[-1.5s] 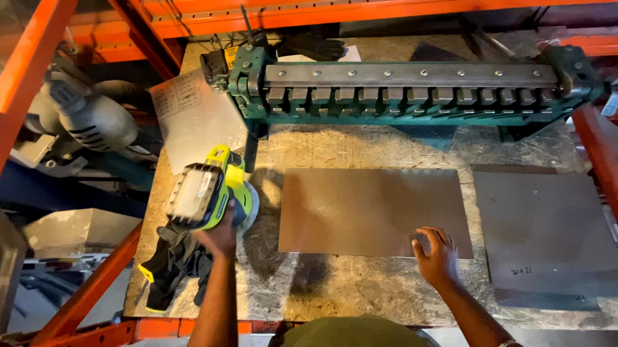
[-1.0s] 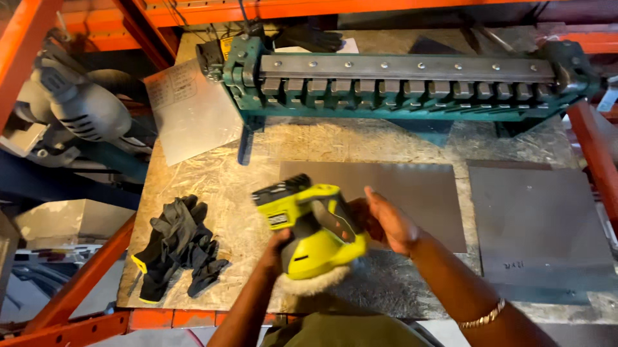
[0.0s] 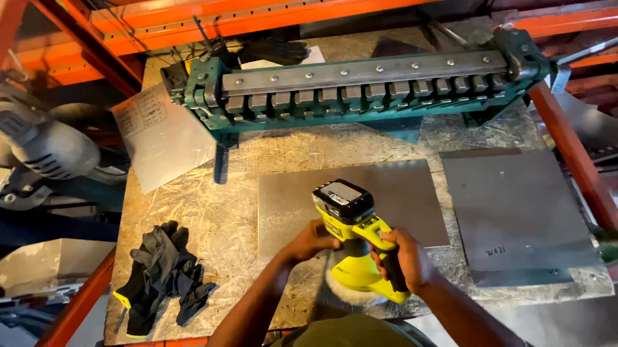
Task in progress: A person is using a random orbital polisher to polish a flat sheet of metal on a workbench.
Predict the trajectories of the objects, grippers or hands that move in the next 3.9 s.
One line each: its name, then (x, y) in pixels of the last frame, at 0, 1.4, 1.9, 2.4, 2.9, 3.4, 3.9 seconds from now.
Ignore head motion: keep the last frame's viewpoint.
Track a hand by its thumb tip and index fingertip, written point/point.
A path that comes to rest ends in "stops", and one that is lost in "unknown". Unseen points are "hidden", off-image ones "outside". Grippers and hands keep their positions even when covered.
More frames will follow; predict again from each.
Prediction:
yellow-green cordless orbital polisher: (357, 239) (387, 212) (389, 208) (396, 207) (409, 203) (402, 207) (407, 204)
right hand: (385, 236)/(372, 250) (418, 227)/(405, 225) (421, 224)/(404, 222) (430, 224)/(415, 223) (437, 227)/(423, 226) (410, 237)/(410, 247) (414, 233)/(417, 241)

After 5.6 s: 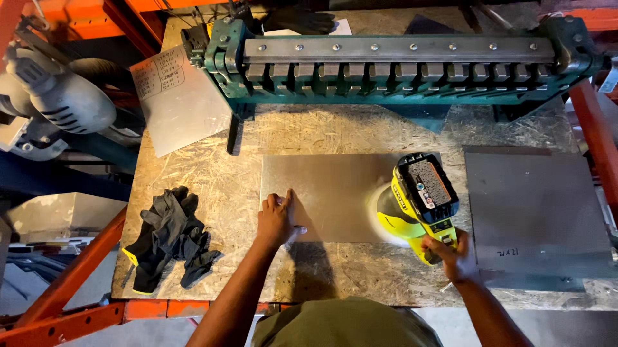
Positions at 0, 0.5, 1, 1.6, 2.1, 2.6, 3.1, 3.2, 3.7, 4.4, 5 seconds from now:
yellow-green cordless orbital polisher: (418, 204) (435, 197) (431, 175) (419, 165) (428, 145) (442, 191) (425, 201) (422, 184) (395, 157) (415, 197) (392, 149)
left hand: (304, 232)/(287, 191) (299, 232)/(286, 205) (297, 231)/(280, 208) (289, 224)/(279, 198) stops
right hand: (421, 237)/(424, 238) (428, 224)/(430, 238) (425, 199)/(431, 218) (417, 190)/(429, 203) (425, 169)/(429, 182) (432, 220)/(442, 227) (421, 235)/(426, 242) (416, 216)/(427, 225) (390, 183)/(400, 191) (410, 228)/(414, 239) (385, 172)/(391, 191)

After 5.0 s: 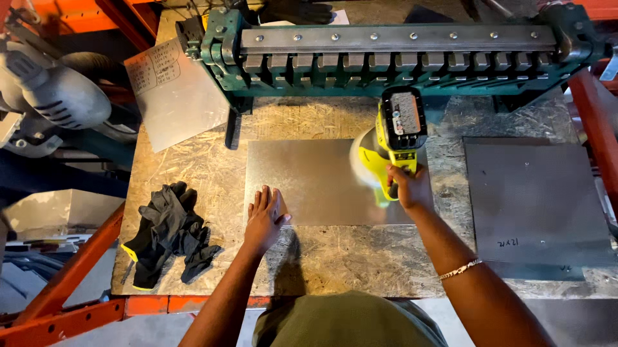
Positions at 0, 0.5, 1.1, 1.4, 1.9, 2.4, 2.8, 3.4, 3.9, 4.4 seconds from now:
yellow-green cordless orbital polisher: (392, 141) (378, 193) (390, 167) (368, 137) (348, 177) (374, 199) (386, 164) (335, 150) (350, 197) (429, 194)
right hand: (385, 164)/(392, 183) (375, 229)/(385, 232) (386, 197)/(393, 204) (365, 163)/(373, 175) (350, 210)/(362, 213) (378, 236)/(387, 235) (376, 195)/(390, 199) (351, 166)/(350, 189) (360, 238)/(367, 238) (430, 224)/(439, 229)

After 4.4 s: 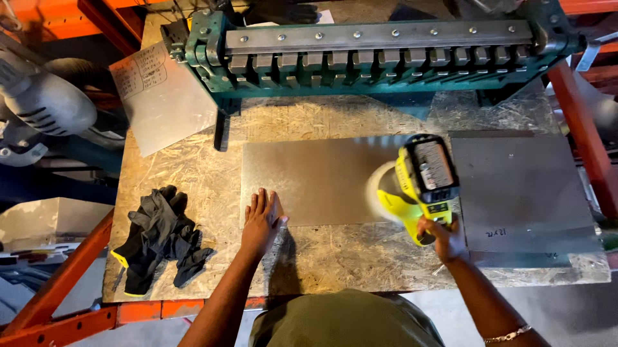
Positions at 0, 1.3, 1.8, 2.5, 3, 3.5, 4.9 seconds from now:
yellow-green cordless orbital polisher: (418, 187) (299, 179) (335, 166) (431, 139) (377, 146) (289, 141) (401, 145)
left hand: (286, 218)/(274, 192) (251, 204)/(243, 185) (287, 221)/(266, 195) (290, 225)/(269, 197) (294, 227)/(273, 199) stops
right hand: (420, 216)/(429, 221) (296, 216)/(305, 219) (339, 193)/(347, 202) (415, 159)/(417, 174) (363, 166)/(373, 176) (286, 172)/(295, 180) (393, 167)/(403, 178)

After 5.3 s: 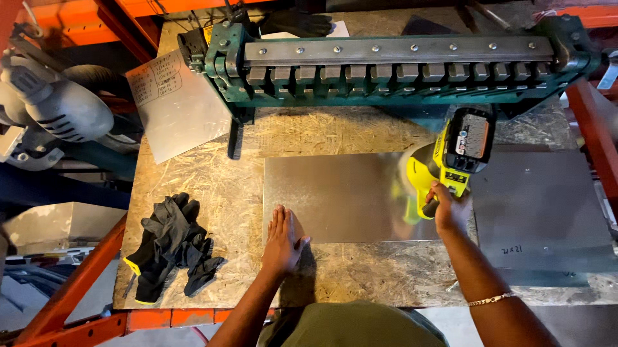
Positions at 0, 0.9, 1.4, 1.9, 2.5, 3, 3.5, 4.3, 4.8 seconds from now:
yellow-green cordless orbital polisher: (450, 161) (303, 157) (290, 165) (366, 164) (449, 167) (405, 173) (311, 172) (353, 167) (441, 168)
left hand: (309, 240)/(288, 210) (309, 239)/(288, 217) (299, 241)/(291, 227) (300, 243)/(292, 229) (303, 244)/(294, 227) (309, 244)/(296, 228) (310, 245)/(293, 227) (311, 248)/(291, 230) (312, 250)/(293, 233)
right hand: (432, 180)/(437, 189) (301, 189)/(312, 190) (302, 197)/(309, 199) (371, 193)/(383, 189) (440, 194)/(438, 206) (399, 205)/(400, 215) (313, 209)/(314, 203) (361, 201)/(366, 197) (433, 195)/(431, 207)

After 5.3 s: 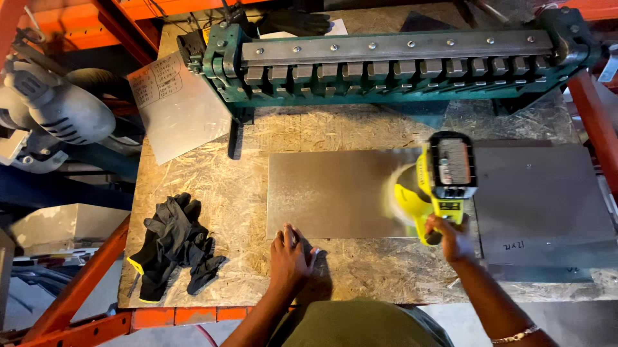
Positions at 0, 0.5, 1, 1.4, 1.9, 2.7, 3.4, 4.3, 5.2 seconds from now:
yellow-green cordless orbital polisher: (436, 185) (360, 184) (287, 180) (304, 176) (386, 164) (467, 173) (376, 182) (287, 183) (391, 173)
left hand: (316, 249)/(297, 235) (318, 251)/(296, 229) (317, 257)/(296, 232) (319, 257)/(297, 232) (320, 256)/(297, 233) (322, 256)/(299, 232) (324, 256)/(299, 232) (324, 261)/(302, 235) (324, 255)/(302, 253)
right hand: (431, 217)/(432, 224) (362, 222)/(365, 222) (294, 218)/(294, 208) (314, 212)/(311, 206) (390, 196)/(393, 204) (452, 202)/(448, 211) (374, 217)/(378, 219) (295, 222)/(295, 214) (396, 209)/(395, 212)

